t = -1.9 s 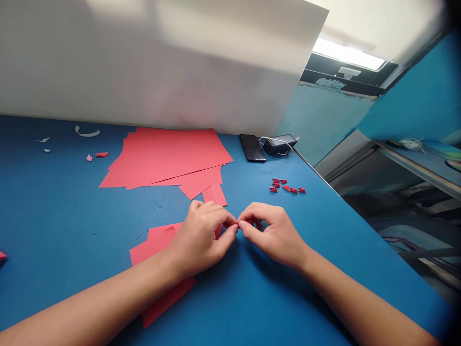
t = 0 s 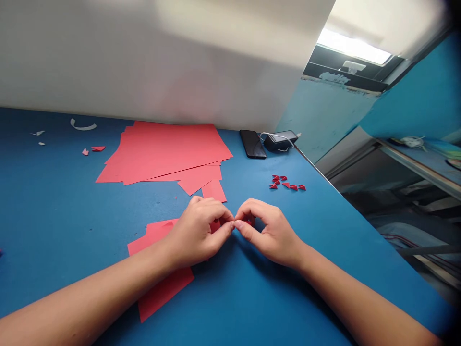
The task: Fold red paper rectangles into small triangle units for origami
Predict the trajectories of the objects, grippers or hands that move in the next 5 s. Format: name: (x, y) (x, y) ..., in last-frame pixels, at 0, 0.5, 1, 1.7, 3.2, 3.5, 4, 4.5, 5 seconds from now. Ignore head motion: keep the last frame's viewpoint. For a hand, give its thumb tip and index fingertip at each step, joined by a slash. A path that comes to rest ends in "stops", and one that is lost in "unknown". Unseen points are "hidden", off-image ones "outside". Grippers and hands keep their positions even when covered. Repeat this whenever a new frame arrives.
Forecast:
small folded red paper piece: (234, 222) (239, 222) (235, 213) (238, 216) (233, 219) (234, 217) (234, 219) (236, 219) (235, 227)
left hand: (232, 223)/(233, 229) (235, 223)/(233, 230) (229, 211)/(231, 219) (232, 217)/(237, 223) (235, 211)/(237, 221) (234, 211)/(239, 218) (231, 212)/(236, 220) (232, 217)/(238, 213) (231, 229)/(237, 228)
right hand: (239, 224)/(239, 228) (243, 216)/(244, 226) (242, 212)/(240, 218) (241, 218)/(236, 219) (251, 226)/(234, 222) (241, 224)/(238, 216) (238, 220)/(235, 220) (239, 219)/(239, 227) (240, 226)/(239, 231)

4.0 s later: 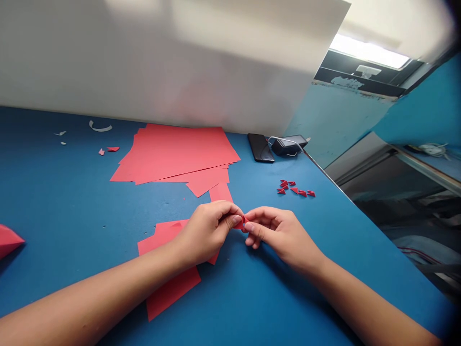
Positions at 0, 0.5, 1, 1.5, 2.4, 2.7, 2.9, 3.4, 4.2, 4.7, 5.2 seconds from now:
left hand: (238, 216)/(244, 224) (240, 221)/(246, 217) (238, 233)/(244, 232) (241, 234)/(241, 237) (242, 237)/(237, 235) (239, 235)/(234, 234) (236, 233)/(235, 229) (237, 232)/(234, 228) (240, 235)/(242, 228) (241, 235)/(245, 236) (240, 235)/(244, 236)
right hand: (246, 224)/(243, 224) (247, 224)/(246, 231) (247, 231)/(246, 235) (252, 232)/(248, 232) (251, 226)/(251, 230) (251, 226)/(252, 231) (251, 226)/(252, 231) (251, 226)/(251, 231) (257, 237)/(244, 236) stops

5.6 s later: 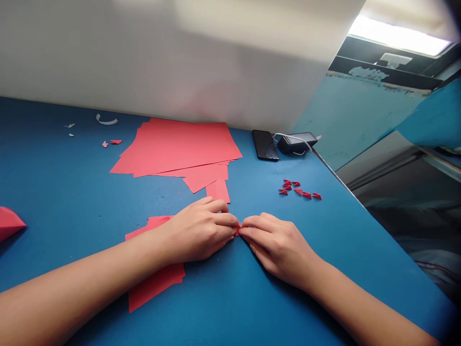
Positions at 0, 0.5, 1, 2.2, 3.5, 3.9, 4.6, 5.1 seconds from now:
left hand: (234, 234)/(235, 237) (231, 233)/(232, 237) (229, 235)/(231, 239) (233, 236)/(238, 233) (243, 228)/(242, 235) (241, 224)/(241, 233) (244, 226)/(240, 236) (244, 222)/(237, 232)
right hand: (249, 237)/(238, 236) (248, 237)/(239, 237) (251, 243)/(240, 242) (248, 233)/(241, 231) (246, 234)/(246, 242) (250, 232)/(248, 239) (250, 232)/(251, 242) (257, 224)/(246, 226)

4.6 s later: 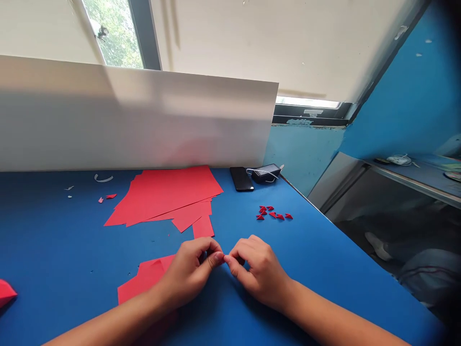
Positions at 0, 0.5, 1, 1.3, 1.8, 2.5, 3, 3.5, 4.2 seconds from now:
left hand: (223, 252)/(221, 263) (222, 248)/(219, 260) (222, 250)/(221, 260) (223, 252)/(222, 262) (224, 256)/(223, 264) (220, 258)/(219, 267) (219, 263)/(221, 272) (220, 259)/(222, 268) (221, 257)/(220, 268)
right hand: (228, 257)/(231, 267) (233, 249)/(225, 253) (232, 251)/(232, 262) (229, 254)/(228, 260) (230, 253)/(229, 261) (232, 258)/(229, 262) (237, 260)/(234, 268) (231, 257)/(230, 263) (226, 258)/(221, 259)

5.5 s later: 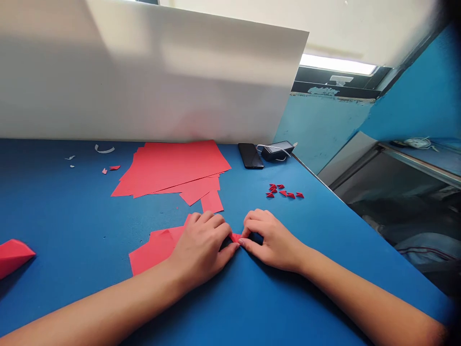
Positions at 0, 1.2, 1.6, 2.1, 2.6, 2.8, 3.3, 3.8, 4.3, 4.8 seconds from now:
small folded red paper piece: (236, 238) (238, 228) (237, 231) (237, 236) (238, 238) (237, 240) (241, 245) stops
left hand: (235, 242)/(230, 240) (235, 229)/(236, 220) (237, 232)/(231, 219) (238, 234)/(228, 221) (239, 230)/(242, 240) (237, 232)/(241, 242) (236, 238)/(243, 247) stops
right hand: (242, 240)/(247, 242) (240, 234)/(242, 241) (239, 233)/(240, 240) (240, 233)/(238, 236) (241, 231)/(241, 238) (242, 233)/(240, 240) (243, 238)/(244, 248) stops

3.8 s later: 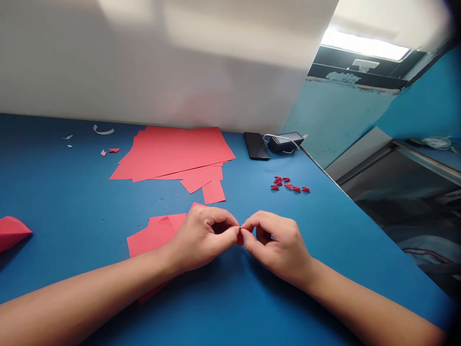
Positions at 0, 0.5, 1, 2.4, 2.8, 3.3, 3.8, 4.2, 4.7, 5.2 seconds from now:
small folded red paper piece: (240, 236) (242, 236) (242, 236) (241, 246) (241, 248) (242, 242) (242, 245) (241, 239) (235, 233) (240, 223)
left hand: (236, 230)/(242, 239) (239, 228)/(243, 239) (239, 229)/(245, 238) (240, 237)/(242, 246) (242, 238)/(242, 248) (244, 231)/(242, 241) (246, 233)/(242, 241) (244, 227)/(241, 234) (241, 217)/(235, 229) (239, 216)/(238, 225)
right hand: (245, 232)/(244, 239) (250, 229)/(244, 238) (245, 226)/(246, 238) (250, 242)/(249, 247) (250, 243)/(250, 250) (247, 236)/(246, 245) (245, 237)/(247, 248) (244, 231)/(244, 245) (235, 245)/(241, 237) (245, 228)/(244, 232)

